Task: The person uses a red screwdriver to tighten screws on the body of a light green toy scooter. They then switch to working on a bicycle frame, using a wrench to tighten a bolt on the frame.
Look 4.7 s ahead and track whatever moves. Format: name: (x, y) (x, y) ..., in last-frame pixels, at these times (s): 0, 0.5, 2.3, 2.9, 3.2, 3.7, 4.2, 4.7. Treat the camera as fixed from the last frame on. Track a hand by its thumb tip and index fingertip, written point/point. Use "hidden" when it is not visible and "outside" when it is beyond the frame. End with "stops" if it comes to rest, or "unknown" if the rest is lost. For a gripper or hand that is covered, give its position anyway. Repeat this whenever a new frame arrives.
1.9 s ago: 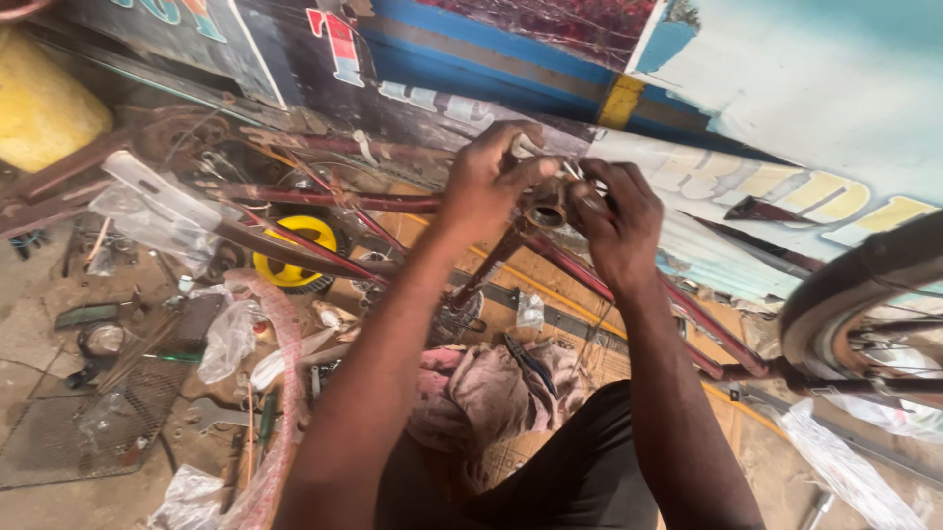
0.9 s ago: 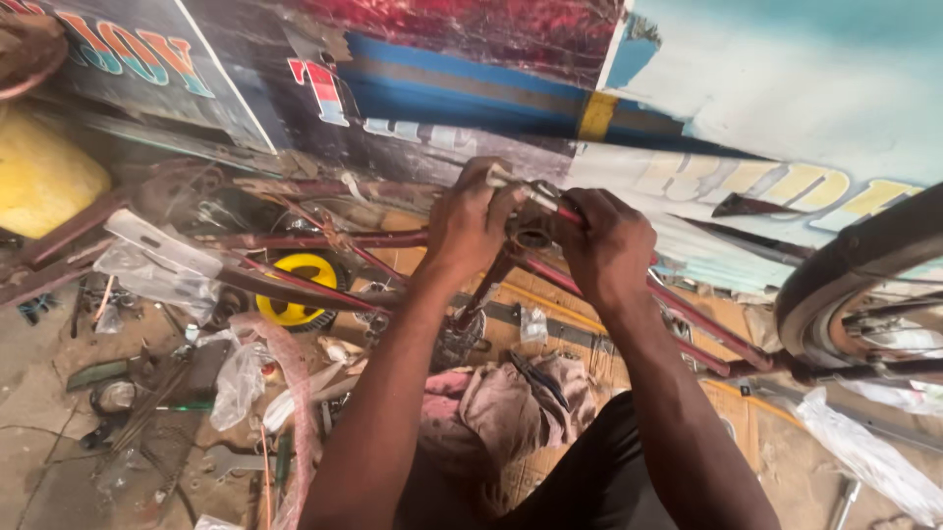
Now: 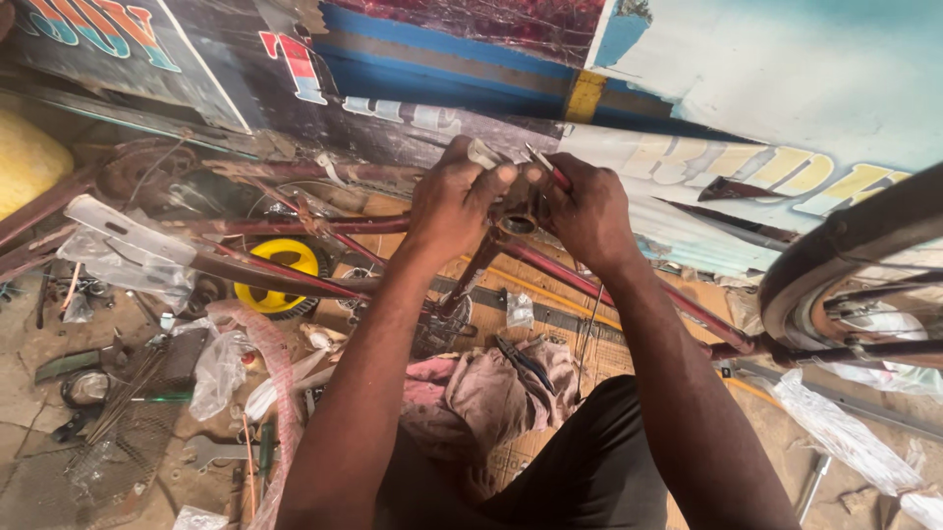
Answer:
red-handled screwdriver: (557, 175) (559, 167) hidden hidden outside stops
white brake cable: hidden hidden (662, 243) (653, 292) (647, 298) (629, 292) (631, 326) (617, 292)
left hand: (510, 167)/(497, 182) (516, 167)/(501, 177) (449, 158)/(453, 138) (615, 215)/(589, 212) (615, 252)/(563, 258) (585, 240)/(554, 248) (617, 270)/(595, 256) (585, 264)/(560, 276)
right hand: (537, 169)/(537, 167) (530, 185)/(537, 179) (677, 293)/(670, 286) (683, 334)/(669, 321) (647, 276)/(625, 327) (622, 269)/(624, 327) (630, 301)/(617, 345) (628, 293)/(637, 353)

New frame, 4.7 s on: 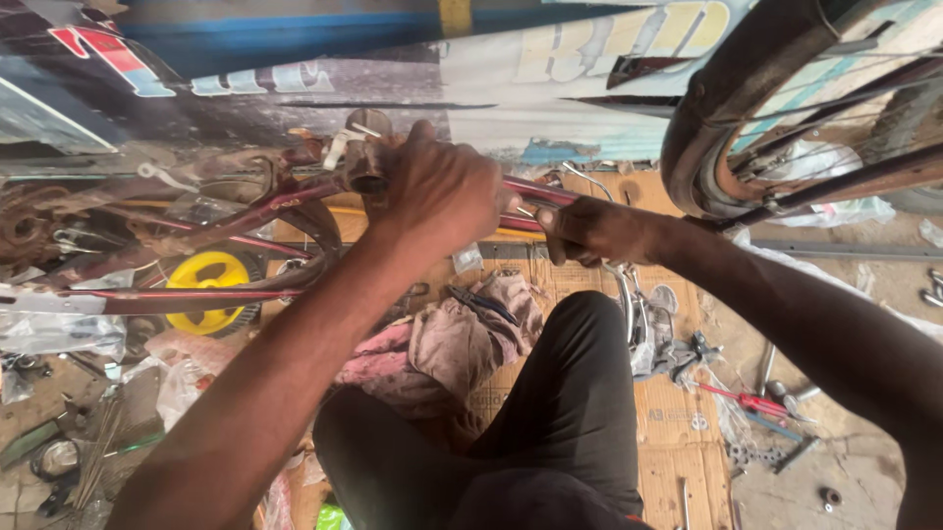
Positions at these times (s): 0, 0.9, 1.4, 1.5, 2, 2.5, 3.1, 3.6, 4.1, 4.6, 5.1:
white brake cable: (530, 215) (525, 208) (511, 192) (511, 192) (483, 205) (474, 185) (464, 174) (472, 160) (490, 156) (489, 161) (473, 145)
left hand: (489, 197)/(465, 217) (481, 193)/(474, 201) (541, 199)/(524, 200) (549, 205)/(525, 196) (609, 245)/(589, 245) (596, 225)/(588, 227) (591, 206)/(585, 207) (586, 194)/(575, 193) (582, 203)/(592, 180) (344, 123)/(346, 117) (333, 159)/(328, 131)
right hand: (542, 213)/(570, 269) (606, 258)/(606, 252) (643, 254)/(649, 251) (639, 251)/(645, 247) (629, 262)/(641, 266) (668, 260)/(679, 244) (650, 250)/(656, 243) (669, 229)/(667, 228) (597, 224)/(616, 205) (452, 148)/(451, 135) (416, 130)/(428, 130)

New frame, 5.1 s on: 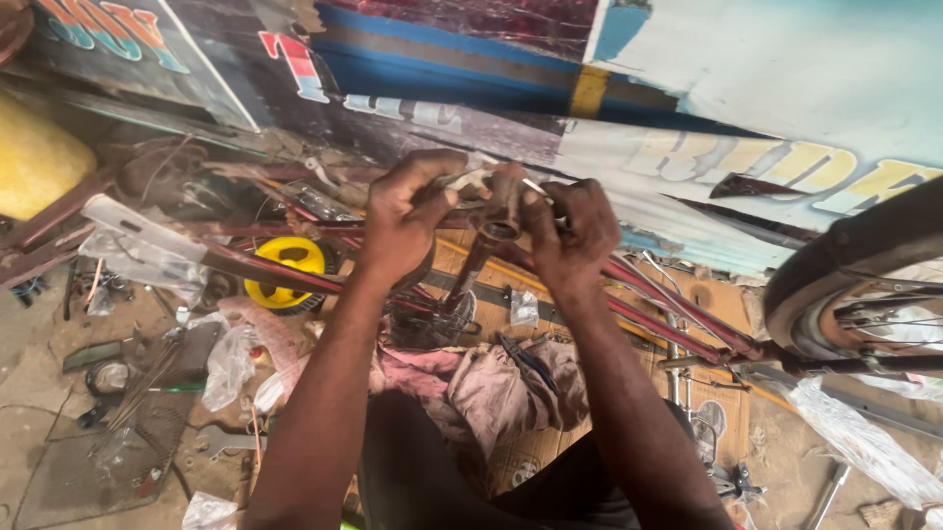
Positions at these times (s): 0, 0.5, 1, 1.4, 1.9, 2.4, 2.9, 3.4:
white brake cable: (582, 218) (591, 216) (572, 211) (562, 229) (554, 240) hidden hidden hidden
left hand: (454, 195)/(461, 172) (474, 205)/(485, 172) (454, 181)/(465, 159) (451, 189)/(443, 169) (449, 179)/(443, 159) (455, 178)/(451, 158) (460, 180)/(446, 179) (473, 172)/(459, 169)
right hand: (534, 191)/(544, 193) (560, 198)/(566, 205) (505, 198)/(522, 170) (478, 190)/(497, 167) (477, 189)/(496, 198) (503, 165)/(508, 171) (508, 142)/(511, 140) (508, 131)/(513, 137)

